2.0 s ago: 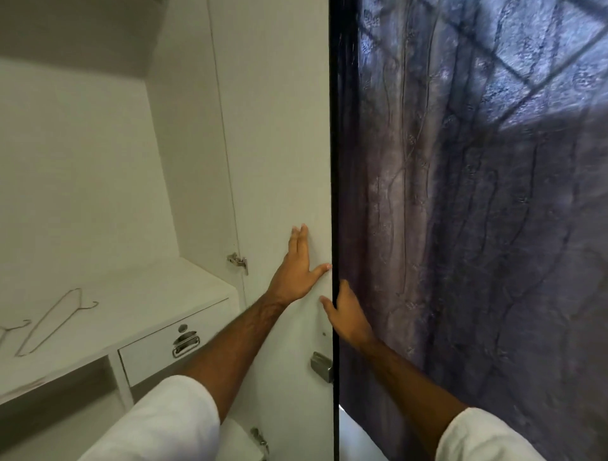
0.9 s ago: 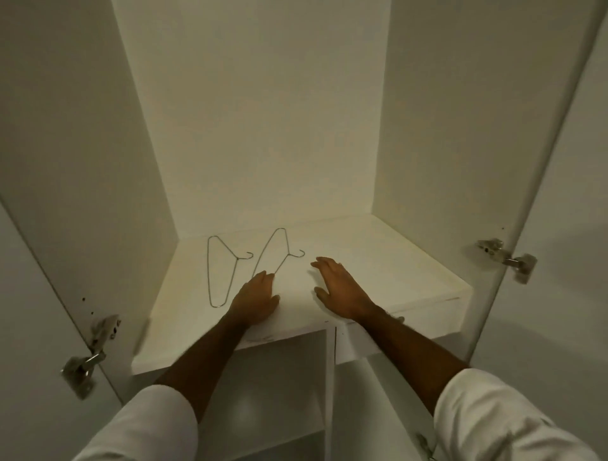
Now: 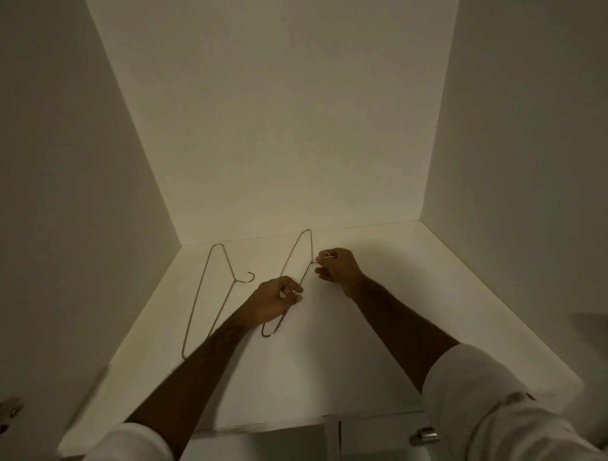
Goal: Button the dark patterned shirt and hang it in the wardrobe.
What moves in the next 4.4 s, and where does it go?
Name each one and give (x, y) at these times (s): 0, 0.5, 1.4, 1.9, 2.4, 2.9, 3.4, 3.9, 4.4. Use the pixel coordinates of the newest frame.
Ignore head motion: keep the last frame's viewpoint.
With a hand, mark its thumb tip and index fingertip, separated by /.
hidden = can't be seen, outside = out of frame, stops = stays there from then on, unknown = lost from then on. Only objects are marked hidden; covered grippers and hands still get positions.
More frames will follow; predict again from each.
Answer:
wire hanger: (292, 278) (348, 320) hidden hidden hidden hidden hidden hidden hidden
left hand: (297, 296)/(302, 296) (347, 282)/(351, 279) unknown
right hand: (320, 266)/(322, 267) (383, 287)/(368, 271) unknown

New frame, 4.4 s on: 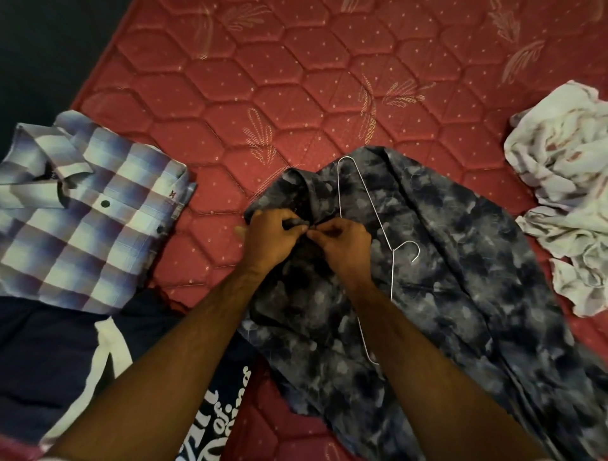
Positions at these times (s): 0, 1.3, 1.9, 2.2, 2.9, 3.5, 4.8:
wire hanger: (371, 255) (371, 255) (371, 255) (377, 283) (357, 258) (306, 78) (289, 198)
dark patterned shirt: (413, 309) (412, 316) (413, 332) (422, 338) (442, 375) (392, 314) (387, 300)
left hand: (305, 227)/(301, 224) (300, 237)/(303, 231) (339, 271)/(346, 244) (362, 279)/(354, 258) (324, 252)/(347, 267) (292, 225)/(290, 215) (303, 249)/(297, 237)
right hand: (310, 232)/(316, 231) (349, 230)/(346, 220) (412, 271)/(379, 247) (404, 278)/(391, 277) (362, 194)/(368, 200) (338, 76)/(340, 81) (300, 179)/(294, 179)

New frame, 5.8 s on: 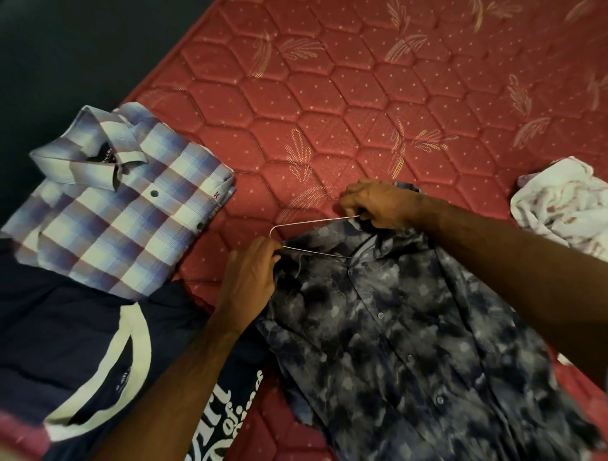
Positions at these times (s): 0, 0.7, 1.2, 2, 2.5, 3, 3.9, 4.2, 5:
wire hanger: (340, 237) (352, 245) (327, 240) (317, 228) (310, 219) stops
dark patterned shirt: (409, 337) (412, 343) (406, 343) (399, 336) (395, 336) (407, 329) (418, 337) stops
left hand: (272, 257)/(278, 254) (273, 259)/(283, 253) (297, 244)/(300, 234) (302, 253)/(301, 243) (300, 242)/(294, 234) (320, 239)/(322, 226) (327, 235)/(325, 234) (323, 240)/(325, 237) (328, 241)/(323, 231)
right hand: (366, 218)/(355, 218) (376, 223)/(356, 228) (310, 227)/(303, 228) (306, 212)/(304, 195) (298, 194)/(293, 198) (361, 241)/(375, 245) (339, 246)/(341, 247) (335, 245)/(336, 251) (334, 246)/(332, 248)

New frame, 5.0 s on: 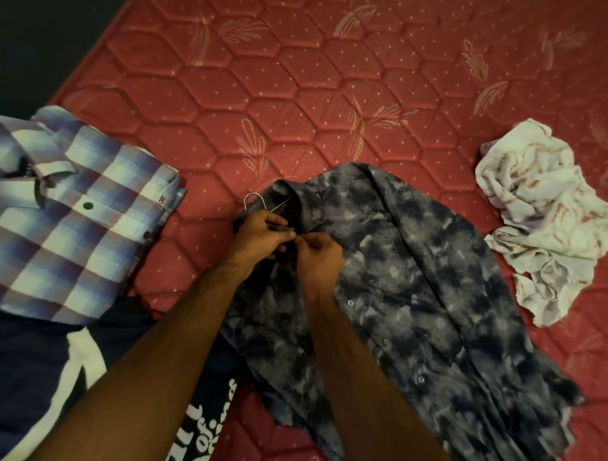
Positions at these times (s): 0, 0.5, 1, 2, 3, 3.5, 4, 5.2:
dark patterned shirt: (391, 323) (391, 324) (391, 324) (392, 321) (392, 320) (391, 322) (377, 320) hidden
left hand: (292, 234)/(285, 224) (290, 234)/(283, 224) (291, 236)/(287, 224) (289, 239)/(290, 227) (284, 238)/(286, 234) (288, 231)/(288, 231) (264, 218)/(250, 209) unknown
right hand: (300, 238)/(298, 240) (295, 240)/(296, 238) (300, 239)/(296, 238) (295, 233)/(294, 238) (297, 236)/(296, 238) (298, 238)/(298, 236) (333, 208)/(328, 197) unknown

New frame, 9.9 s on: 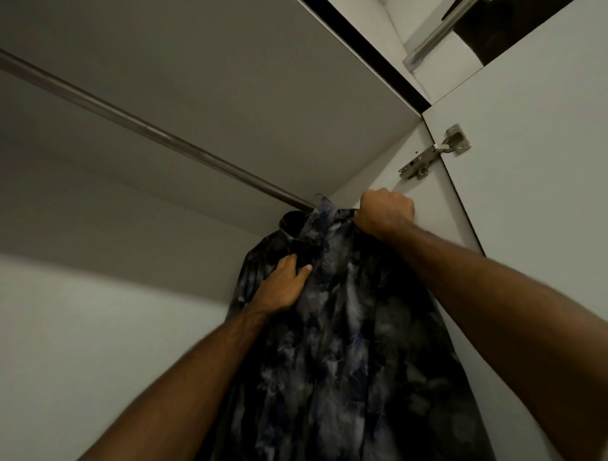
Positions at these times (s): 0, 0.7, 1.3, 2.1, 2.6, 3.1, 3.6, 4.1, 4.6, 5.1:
wire hanger: (318, 202) (317, 211) (315, 217) (315, 217) (315, 217) (315, 217) (315, 217) (315, 217) hidden hidden
dark patterned shirt: (337, 342) (366, 353) (359, 412) outside outside (308, 449) (326, 445) (321, 435) (325, 436) (313, 427)
left hand: (309, 264)/(296, 254) (324, 288)/(314, 297) (345, 353)/(324, 335) (466, 354)/(472, 359) (356, 455)/(346, 415) outside/(318, 457) outside outside outside outside
right hand: (360, 211)/(368, 212) (370, 196)/(386, 199) (405, 272)/(415, 233) (483, 270)/(483, 300) (389, 325)/(369, 276) (395, 317)/(384, 303) (370, 351)/(361, 311) outside (392, 442)/(387, 408) outside

